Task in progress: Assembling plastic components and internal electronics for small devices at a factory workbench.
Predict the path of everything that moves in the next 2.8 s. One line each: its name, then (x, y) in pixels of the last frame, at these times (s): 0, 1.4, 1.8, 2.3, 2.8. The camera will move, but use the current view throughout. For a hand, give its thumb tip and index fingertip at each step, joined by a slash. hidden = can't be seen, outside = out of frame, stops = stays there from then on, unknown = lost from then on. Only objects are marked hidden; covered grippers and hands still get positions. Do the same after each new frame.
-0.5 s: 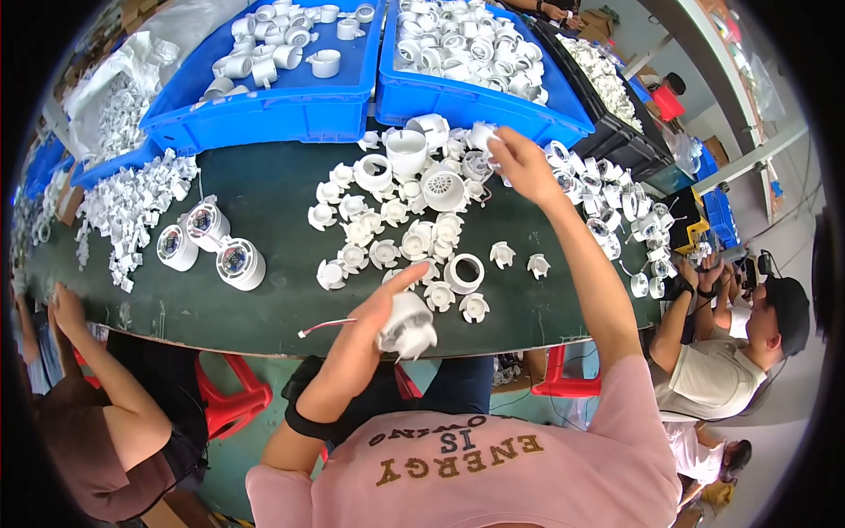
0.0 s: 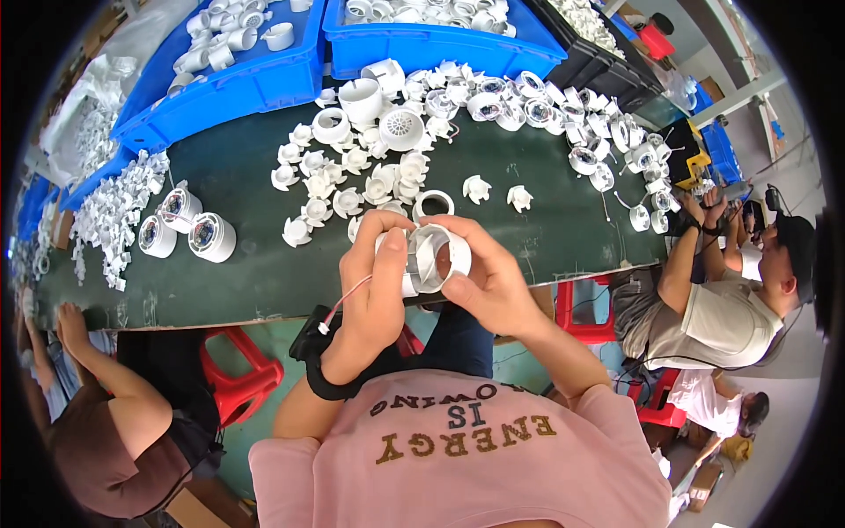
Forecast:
white round module with red wire: (400, 261) (422, 233) (508, 199) (517, 227) (494, 257)
white plastic sleeve ring: (438, 257) (406, 220) (494, 183) (495, 222) (478, 259)
white cup housing with perforated base: (403, 129) (403, 129) (403, 129) (407, 168) (445, 263)
left hand: (391, 234)/(406, 235) (409, 212)/(396, 194) (390, 161)/(394, 100) (431, 189)/(418, 142) (452, 297)/(450, 227)
right hand: (432, 301)/(428, 222) (414, 279)/(435, 198) (525, 181)/(493, 169) (504, 234)/(512, 203) (491, 294)/(491, 225)

